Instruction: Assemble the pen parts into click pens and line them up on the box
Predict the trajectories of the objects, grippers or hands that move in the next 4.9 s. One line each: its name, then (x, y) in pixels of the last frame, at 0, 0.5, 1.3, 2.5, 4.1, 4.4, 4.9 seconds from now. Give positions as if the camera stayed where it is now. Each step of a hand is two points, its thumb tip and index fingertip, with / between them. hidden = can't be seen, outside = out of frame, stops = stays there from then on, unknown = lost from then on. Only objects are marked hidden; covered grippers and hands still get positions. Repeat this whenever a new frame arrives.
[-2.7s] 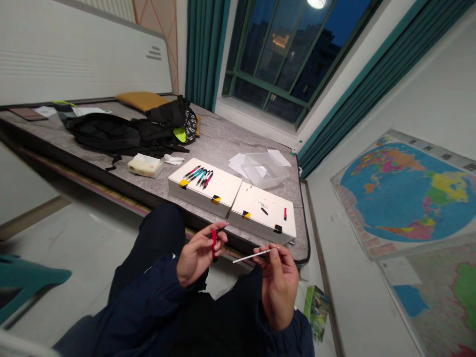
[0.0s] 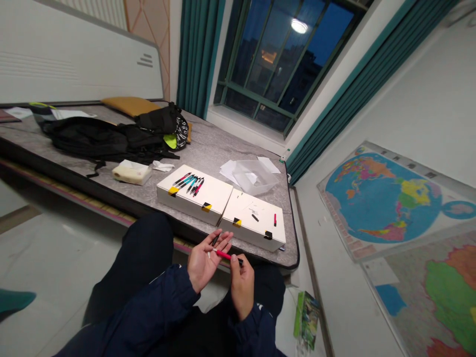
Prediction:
red click pen barrel: (226, 257) (224, 255) (219, 251) (210, 258) (227, 257) (224, 255) (231, 256)
black pen grip with silver tip: (216, 239) (215, 239) (212, 235) (215, 236) (230, 246) stops
left hand: (216, 250)/(219, 232) (217, 250)/(221, 232) (211, 242)/(219, 226) (211, 232)/(222, 228) (232, 257)/(234, 252) (228, 251)/(228, 246) (235, 263)/(238, 259)
right hand: (234, 257)/(229, 268) (231, 257)/(227, 265) (225, 260)/(217, 264) (214, 266)/(206, 277) (231, 267)/(223, 271) (247, 265)/(236, 267) (268, 247)/(261, 244)

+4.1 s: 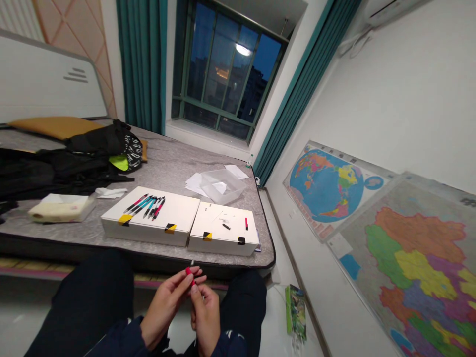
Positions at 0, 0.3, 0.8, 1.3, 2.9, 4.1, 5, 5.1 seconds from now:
red click pen barrel: (190, 277) (187, 276) (194, 274) (193, 280) (188, 287) (204, 242) stops
white ink refill: hidden hidden (215, 277) (196, 272) (192, 277) (209, 235) hidden hidden
black pen grip with silver tip: (192, 264) (193, 264) (194, 265) (193, 268) hidden (219, 220) (208, 232) (208, 235)
left hand: (194, 275)/(198, 269) (189, 270)/(192, 265) (199, 281)/(204, 275) (199, 284)/(205, 276) (191, 291)/(200, 289) (205, 241)/(209, 247) stops
right hand: (195, 286)/(189, 293) (215, 279)/(205, 284) (230, 253)/(224, 252) (217, 248)/(208, 251) (198, 270)/(189, 273) (225, 215)/(223, 214) (213, 225)/(211, 227) (212, 225)/(211, 228)

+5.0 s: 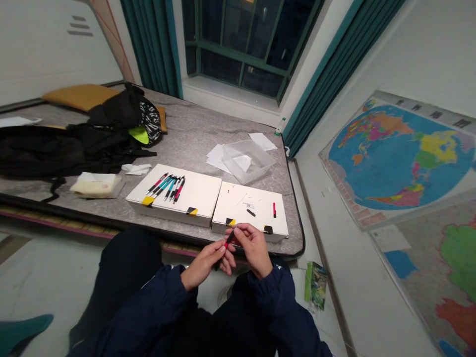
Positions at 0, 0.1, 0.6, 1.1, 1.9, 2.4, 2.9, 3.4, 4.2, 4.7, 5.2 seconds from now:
red click pen barrel: (225, 247) (224, 251) (225, 304) (226, 315) (228, 334) (226, 328) (219, 326) (214, 324) (195, 249) (177, 209) (186, 224)
black pen grip with silver tip: (231, 237) (230, 241) (230, 280) (231, 296) (234, 324) (233, 318) (225, 313) (205, 284) (182, 252) (159, 208) (169, 224)
left hand: (228, 246)/(233, 252) (228, 249)/(233, 255) (229, 298)/(235, 302) (229, 338)/(228, 335) (234, 347)/(235, 340) (230, 334)/(237, 318) (225, 330)/(232, 312) (223, 326)/(225, 323) (200, 248)/(200, 247) (179, 209)/(175, 208) (193, 225)/(190, 222)
right hand: (236, 229)/(234, 229) (235, 231)/(234, 231) (232, 268)/(229, 258) (221, 317)/(224, 313) (240, 335)/(232, 305) (237, 326)/(230, 302) (228, 326)/(226, 304) (215, 320)/(214, 304) (235, 241)/(228, 242) (226, 227)/(222, 226) (201, 243)/(208, 223)

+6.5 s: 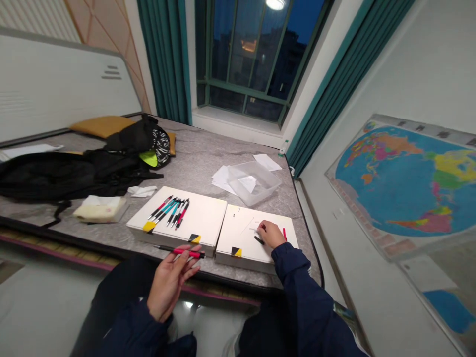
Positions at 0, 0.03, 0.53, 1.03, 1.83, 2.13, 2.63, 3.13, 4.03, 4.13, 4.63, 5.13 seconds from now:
red click pen barrel: (184, 253) (184, 253) (187, 257) (184, 261) (191, 273) (195, 273) (201, 278) (200, 288) (189, 295) (190, 295) (185, 298) (177, 305)
black pen grip with silver tip: (166, 248) (166, 249) (168, 255) (165, 259) (173, 265) (177, 265) (181, 273) (177, 281) (165, 287) (164, 288) (159, 292) (153, 296)
left hand: (188, 253)/(187, 248) (189, 252)/(188, 248) (194, 256)/(194, 253) (190, 260)/(188, 258) (202, 278)/(200, 273) (210, 280)/(206, 273) (213, 287)/(211, 280) (211, 296)/(207, 293) (196, 311)/(192, 297) (196, 313)/(193, 298) (189, 312)/(187, 299) (178, 322)/(177, 306)
right hand: (260, 229)/(258, 231) (259, 228)/(257, 230) (268, 246)/(260, 239) (265, 243)/(262, 241) (264, 229)/(266, 224) (269, 239)/(270, 240) (241, 294)/(243, 290) (231, 310)/(231, 302) (218, 309)/(213, 318) (222, 308)/(214, 328) (210, 318)/(208, 317) (202, 323)/(200, 344)

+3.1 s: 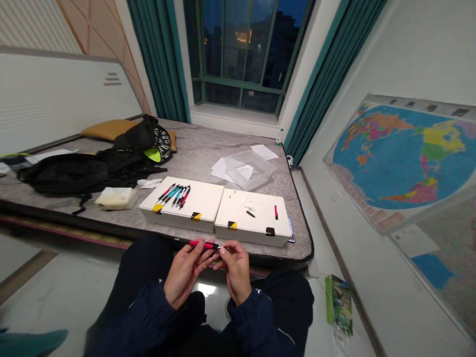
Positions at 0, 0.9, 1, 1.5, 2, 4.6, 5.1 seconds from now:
red click pen barrel: (202, 244) (195, 249) (196, 249) (193, 251) (188, 256) (187, 198) (187, 198)
black pen grip with silver tip: (184, 241) (175, 244) (175, 244) (172, 247) (168, 251) (182, 208) (182, 208)
left hand: (207, 242)/(205, 242) (196, 248)/(194, 244) (196, 250)/(194, 245) (191, 250)/(190, 246) (184, 257)/(183, 251) unknown
right hand: (222, 249)/(223, 248) (213, 250)/(210, 258) (216, 249)/(212, 265) (208, 257)/(207, 258) (202, 260)/(201, 275) (250, 238)/(249, 236) (274, 214)/(273, 212)

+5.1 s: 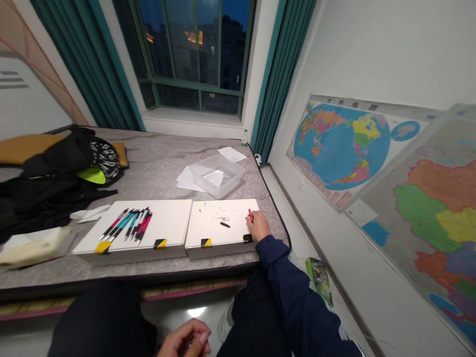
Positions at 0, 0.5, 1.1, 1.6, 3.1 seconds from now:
black pen grip section: (225, 224) (225, 224) (209, 288) (182, 302) (181, 308)
right hand: (247, 219)/(246, 218) (232, 226)/(231, 226) (215, 293)/(212, 293) (220, 216)/(222, 215) (185, 307)/(180, 312)

